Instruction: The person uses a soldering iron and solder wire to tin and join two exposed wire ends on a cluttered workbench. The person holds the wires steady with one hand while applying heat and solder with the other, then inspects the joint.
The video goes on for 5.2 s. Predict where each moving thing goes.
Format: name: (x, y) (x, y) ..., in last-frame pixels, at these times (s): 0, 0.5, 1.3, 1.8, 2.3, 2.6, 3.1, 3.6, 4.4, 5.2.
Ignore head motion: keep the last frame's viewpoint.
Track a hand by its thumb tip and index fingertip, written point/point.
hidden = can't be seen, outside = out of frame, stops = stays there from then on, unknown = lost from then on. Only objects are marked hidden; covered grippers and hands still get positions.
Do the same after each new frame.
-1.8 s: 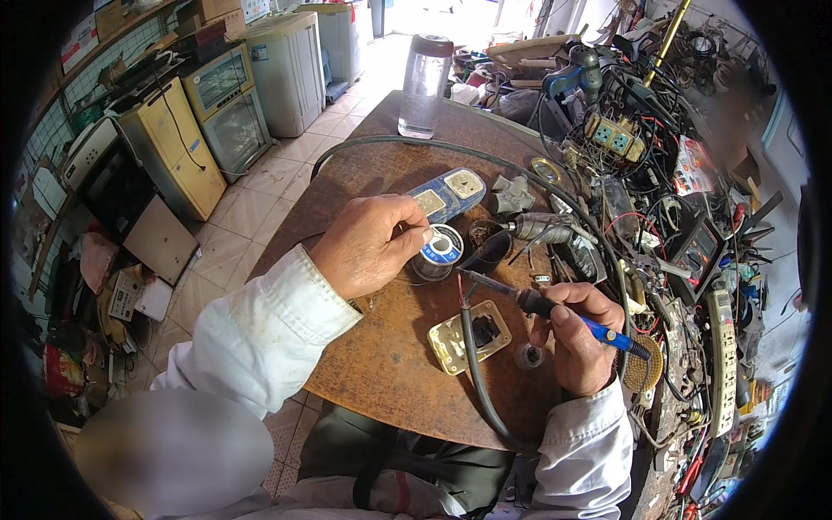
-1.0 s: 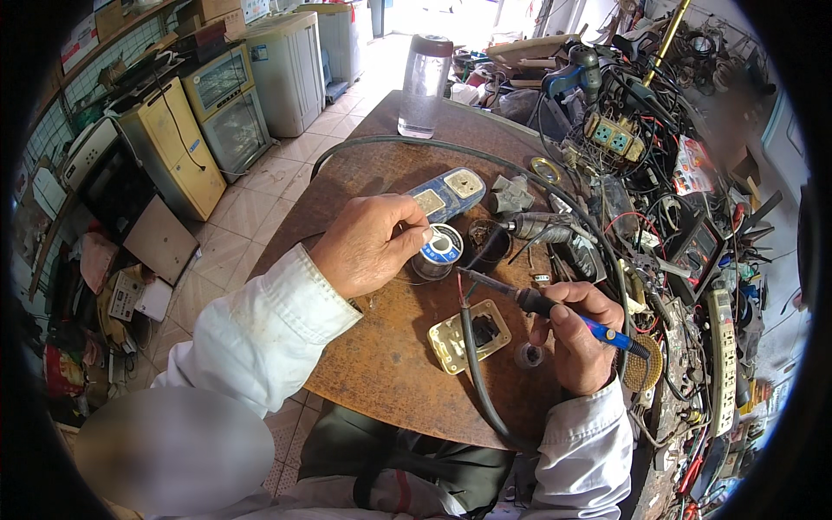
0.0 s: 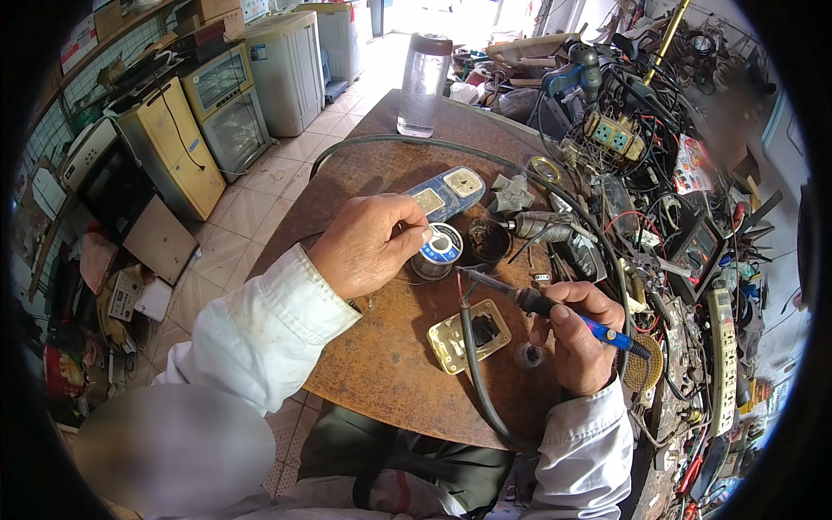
thin solder wire strand: (433, 234) (433, 235) (434, 235) (434, 235) (434, 236) (433, 236) (436, 241) (439, 246) (438, 261) (437, 264)

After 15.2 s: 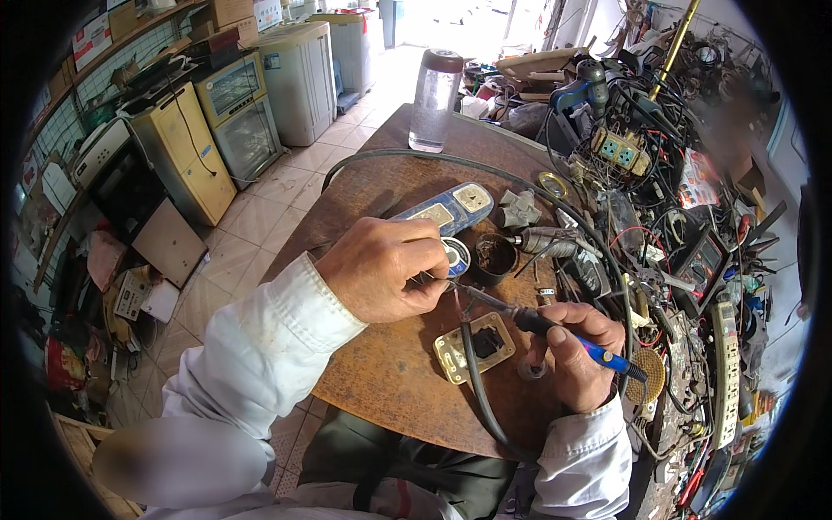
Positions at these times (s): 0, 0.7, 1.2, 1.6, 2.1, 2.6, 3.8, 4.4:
thin solder wire strand: (439, 279) (440, 279) (441, 280) (442, 280) (442, 281) (442, 281) (431, 259) (433, 256)
left hand: (432, 278)/(431, 270) (431, 279)/(431, 271) (433, 280)/(431, 272) (435, 281)/(433, 272) (433, 282)/(431, 273) (434, 282)/(433, 273) (417, 250)/(431, 248) (422, 248)/(432, 240)

